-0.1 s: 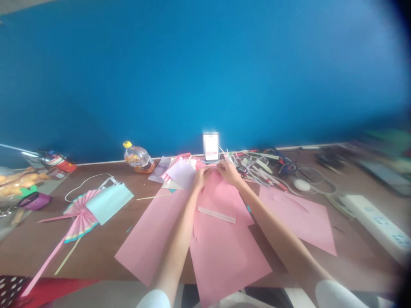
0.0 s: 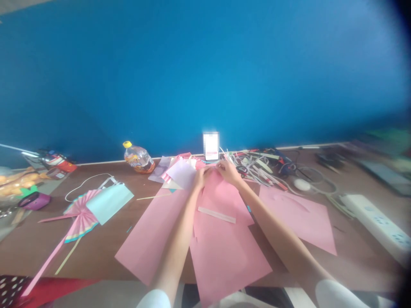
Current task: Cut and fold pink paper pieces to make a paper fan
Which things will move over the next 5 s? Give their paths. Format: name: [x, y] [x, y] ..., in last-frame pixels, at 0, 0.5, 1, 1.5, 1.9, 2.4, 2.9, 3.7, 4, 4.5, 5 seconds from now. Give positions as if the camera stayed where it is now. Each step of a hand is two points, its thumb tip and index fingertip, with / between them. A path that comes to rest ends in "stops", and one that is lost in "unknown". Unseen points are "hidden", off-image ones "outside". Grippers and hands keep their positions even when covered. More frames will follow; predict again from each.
pink paper sheet with white tape strips: [218, 196] [218, 196] [218, 196] [222, 195] [222, 195] [221, 195] [221, 195] [220, 193] [221, 190] stops
left hand: [212, 169]/[215, 167] [212, 170]/[214, 168] [212, 170]/[215, 168] [212, 169]/[214, 166] [213, 170]/[215, 168] [213, 170]/[215, 168] [214, 170]/[215, 168] [210, 168]/[212, 167] [208, 166]/[209, 167] [206, 165]/[207, 166] [205, 164]/[206, 164]
right hand: [218, 167]/[216, 168] [219, 167]/[217, 169] [218, 168]/[217, 170] [217, 168]/[218, 170] [219, 168]/[218, 170] [217, 168]/[218, 170] [218, 169]/[218, 170] [220, 168]/[220, 169] [226, 167]/[225, 167] [231, 165]/[230, 167] [232, 164]/[233, 167]

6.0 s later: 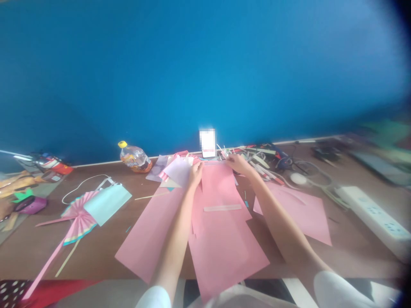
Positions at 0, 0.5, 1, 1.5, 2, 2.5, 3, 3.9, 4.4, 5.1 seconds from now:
pink paper sheet with white tape strips: [220, 186] [221, 186] [227, 187] [229, 188] [230, 189] [232, 189] [232, 188] [235, 189] [235, 188] [230, 180]
left hand: [204, 162]/[206, 163] [205, 162]/[205, 163] [209, 165]/[210, 164] [211, 165]/[213, 165] [212, 165]/[215, 166] [213, 168]/[215, 166] [214, 168]/[216, 166] [214, 168]/[218, 169] [216, 169]/[218, 167] [213, 165]/[214, 163]

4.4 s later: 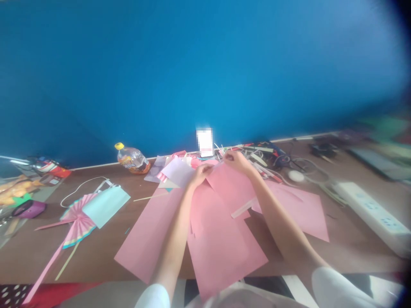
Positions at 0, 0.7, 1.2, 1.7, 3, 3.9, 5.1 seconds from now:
pink paper sheet with white tape strips: [233, 187] [229, 179] [229, 181] [230, 182] [231, 182] [232, 182] [231, 187]
right hand: [227, 160]/[225, 161] [225, 156]/[223, 158] [225, 156]/[224, 158] [225, 155]/[227, 158] [226, 154]/[228, 157] [227, 154]/[229, 156] [222, 158]/[221, 154]

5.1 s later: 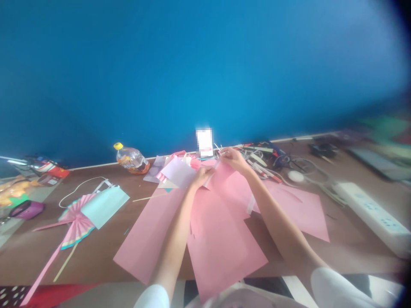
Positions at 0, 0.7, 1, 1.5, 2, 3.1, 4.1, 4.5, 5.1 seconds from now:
dark-handled scissors: hidden hidden hidden [235, 163] [231, 163] [226, 164] stops
left hand: [215, 169]/[216, 175] [212, 167]/[213, 171] [209, 166]/[211, 169] [211, 165]/[213, 167] [209, 164]/[210, 165] stops
right hand: [222, 158]/[221, 154] [229, 156]/[227, 152] [237, 164]/[232, 163] [238, 165]/[232, 162] [236, 167]/[230, 163] stops

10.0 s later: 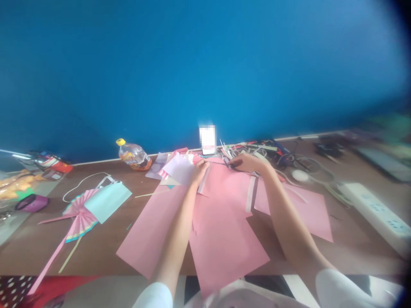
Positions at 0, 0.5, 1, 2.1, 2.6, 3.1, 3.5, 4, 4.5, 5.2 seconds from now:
dark-handled scissors: [228, 164] [227, 164] [227, 163] [227, 163] [227, 160] [232, 154] [245, 151] [233, 157] [228, 163] [229, 163]
right hand: [238, 169]/[227, 166] [237, 167]/[227, 165] [235, 168]/[226, 165] [234, 168]/[226, 165] [234, 163]/[226, 160] [235, 156]/[230, 151] [244, 155]/[240, 150] [240, 162]/[231, 157] [238, 166]/[226, 164] [240, 167]/[228, 165]

